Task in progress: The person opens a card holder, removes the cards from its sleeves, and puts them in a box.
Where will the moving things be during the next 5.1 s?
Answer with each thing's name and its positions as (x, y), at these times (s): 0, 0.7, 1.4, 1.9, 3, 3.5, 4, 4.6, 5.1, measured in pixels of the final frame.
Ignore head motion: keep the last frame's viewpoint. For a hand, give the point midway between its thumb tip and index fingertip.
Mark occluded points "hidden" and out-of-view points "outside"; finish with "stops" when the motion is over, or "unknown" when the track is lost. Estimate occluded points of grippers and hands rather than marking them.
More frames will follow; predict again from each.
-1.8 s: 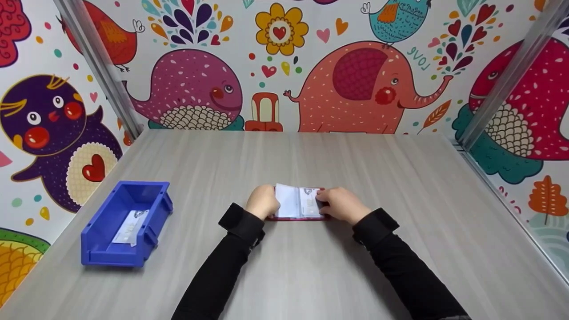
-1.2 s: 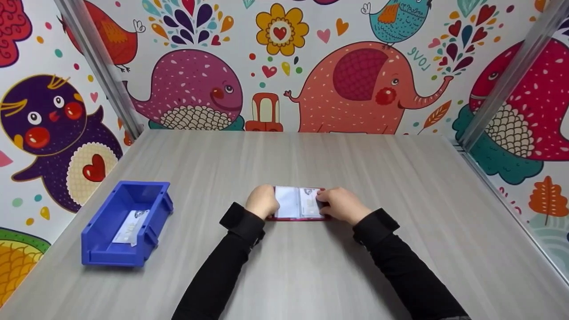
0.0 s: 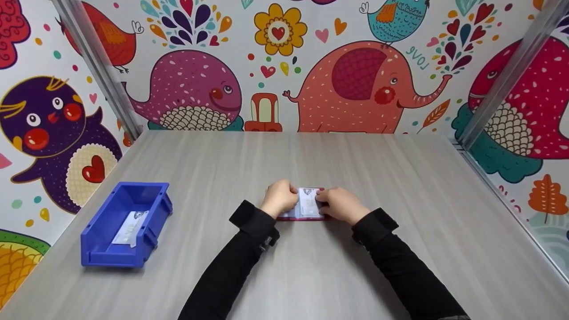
white printed card: (309, 202) (309, 202) (308, 202) (308, 201) (308, 201) (308, 200) (308, 201) (304, 200) (294, 200)
left hand: (294, 200) (294, 204) (295, 206) (294, 205) (295, 203) (296, 203) (295, 203) (291, 201) (281, 202)

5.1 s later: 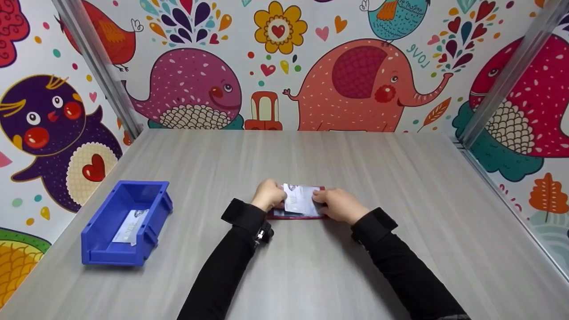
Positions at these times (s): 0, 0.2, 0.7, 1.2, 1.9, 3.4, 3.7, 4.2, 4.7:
white printed card: (294, 198) (290, 198) (277, 194) (249, 185) (171, 169) (125, 203) (136, 218) stops
left hand: (281, 201) (278, 200) (267, 194) (238, 185) (161, 170) (108, 202) (109, 201) (111, 201) (114, 196)

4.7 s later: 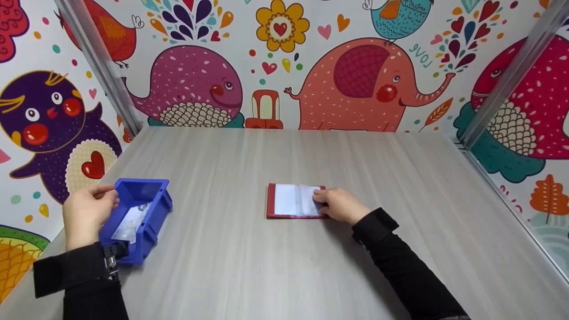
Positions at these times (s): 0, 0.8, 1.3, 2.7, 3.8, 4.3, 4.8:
left hand: (114, 194) (150, 177) (201, 175) (279, 198) (271, 202) stops

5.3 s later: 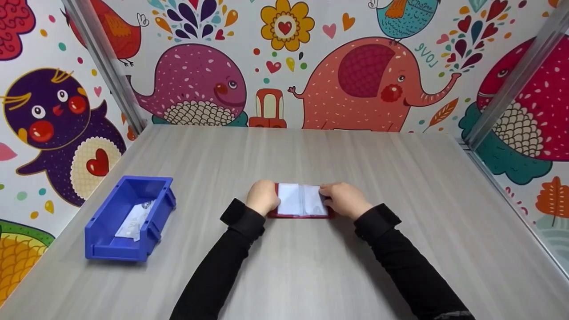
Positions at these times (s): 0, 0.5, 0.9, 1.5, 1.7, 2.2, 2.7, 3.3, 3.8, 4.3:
left hand: (274, 202) (273, 202) (274, 203) (274, 203) (274, 202) (273, 201) (298, 209) stops

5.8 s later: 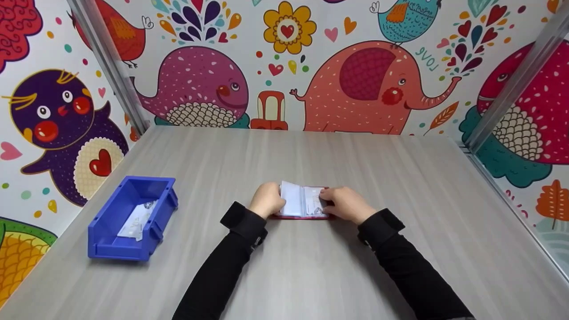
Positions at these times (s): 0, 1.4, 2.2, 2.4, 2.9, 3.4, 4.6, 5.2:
left hand: (277, 206) (278, 206) (280, 200) (290, 198) (302, 206) stops

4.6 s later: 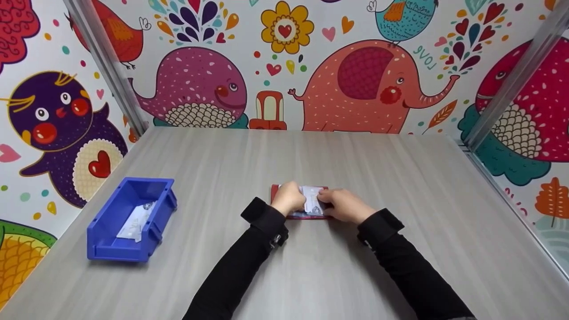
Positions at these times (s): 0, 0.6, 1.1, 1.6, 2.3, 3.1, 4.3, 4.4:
white printed card: (312, 201) (312, 200) (311, 200) (308, 200) (299, 200) (297, 200) (260, 195) (250, 195)
left hand: (298, 204) (302, 204) (301, 204) (299, 204) (290, 205) (286, 204) (248, 197) (238, 199)

